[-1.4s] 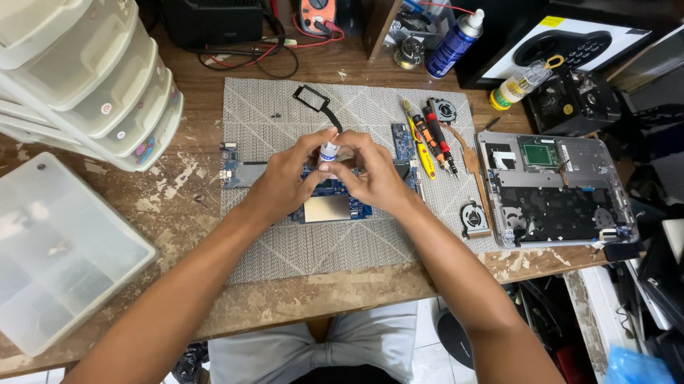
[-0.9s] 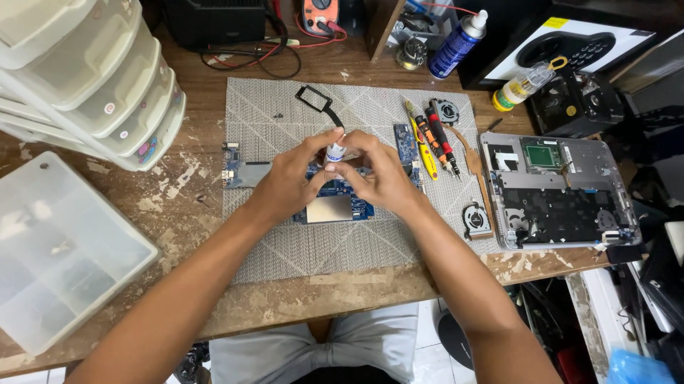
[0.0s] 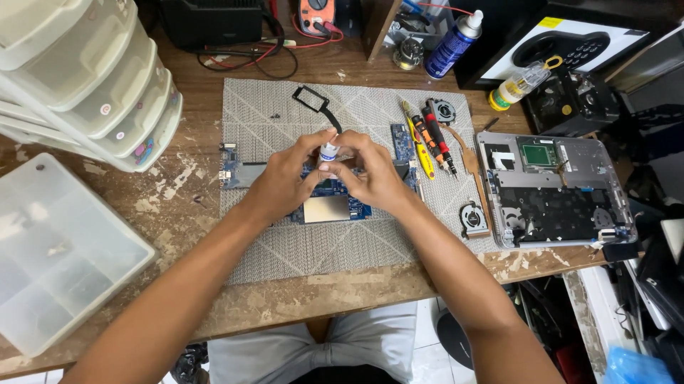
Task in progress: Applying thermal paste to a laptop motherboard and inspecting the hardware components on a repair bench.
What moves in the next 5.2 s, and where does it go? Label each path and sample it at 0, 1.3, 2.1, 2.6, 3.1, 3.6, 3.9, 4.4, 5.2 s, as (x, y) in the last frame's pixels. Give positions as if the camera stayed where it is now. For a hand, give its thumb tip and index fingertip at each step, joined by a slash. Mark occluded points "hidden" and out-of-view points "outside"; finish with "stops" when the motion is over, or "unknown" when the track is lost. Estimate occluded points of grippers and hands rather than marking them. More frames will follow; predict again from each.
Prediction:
white thermal paste syringe with blue label: (328, 156) (328, 155) (340, 144) (321, 154) (320, 154) (322, 153) (329, 150) stops
left hand: (333, 170)/(334, 130) (336, 171)/(337, 128) (308, 146)/(315, 142) (336, 186)/(322, 117) (333, 173)/(331, 116) (329, 170)/(341, 122) (349, 159)/(356, 114) (340, 159)/(351, 127) (334, 160)/(342, 131)
right hand: (332, 164)/(335, 142) (332, 165)/(338, 144) (338, 149)/(351, 113) (318, 165)/(325, 127) (319, 166)/(326, 131) (318, 162)/(328, 138) (326, 159)/(337, 138) stops

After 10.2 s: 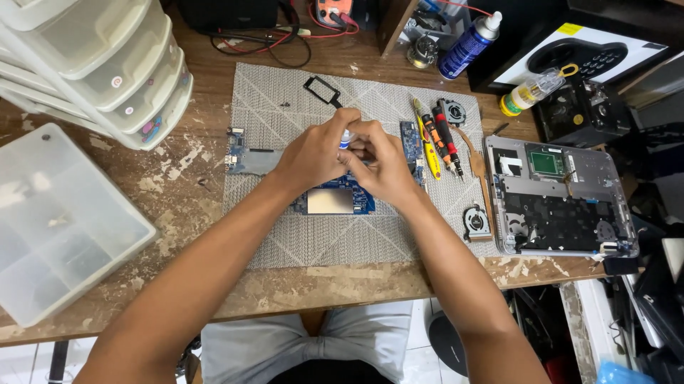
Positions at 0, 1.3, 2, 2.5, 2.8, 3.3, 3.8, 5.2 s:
left hand: (353, 153)/(357, 124) (349, 153)/(355, 123) (348, 156)/(352, 124) (353, 154)/(356, 124) (358, 154)/(360, 119) (328, 122)/(318, 73) (369, 169)/(366, 96) (343, 119)/(355, 128)
right hand: (338, 153)/(348, 134) (336, 150)/(345, 132) (335, 154)/(342, 135) (339, 154)/(349, 132) (341, 153)/(350, 131) (342, 145)/(359, 114) (334, 154)/(345, 126) (334, 142)/(339, 130)

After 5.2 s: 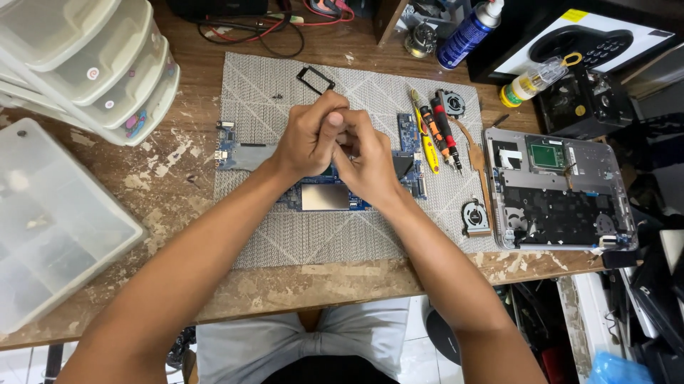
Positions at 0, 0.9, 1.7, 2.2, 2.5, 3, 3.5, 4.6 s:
left hand: (336, 112)/(349, 121) (337, 113)/(347, 123) (343, 115)/(355, 122) (345, 113)/(356, 120) (348, 118)/(356, 123) (348, 119)/(356, 126) (350, 118)/(360, 123) (365, 151)/(366, 82)
right hand: (328, 136)/(332, 123) (330, 137)/(334, 128) (333, 138)/(339, 127) (335, 136)/(341, 127) (334, 136)/(340, 130) (335, 138)/(342, 131) (339, 138)/(344, 128) (341, 142)/(342, 121)

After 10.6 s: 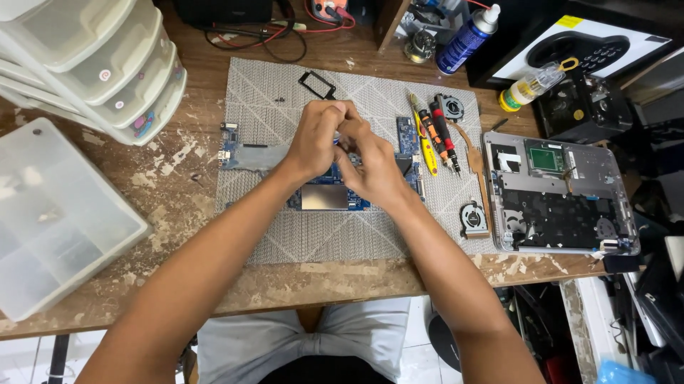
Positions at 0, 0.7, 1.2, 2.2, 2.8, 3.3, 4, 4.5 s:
white thermal paste syringe with blue label: (337, 139) (331, 139) (329, 142) (339, 132) (370, 110) (380, 111) (367, 89) outside
left hand: (345, 112)/(363, 138) (339, 113)/(355, 138) (337, 115)/(355, 142) (336, 98)/(365, 131) (322, 85)/(330, 97) (334, 113)/(339, 120) (303, 142)/(308, 119) (311, 149)/(313, 129)
right hand: (333, 147)/(336, 134) (330, 147)/(332, 133) (326, 150)/(329, 137) (337, 141)/(347, 116) (370, 105)/(404, 68) (389, 93)/(404, 80) (367, 90)/(368, 65) outside

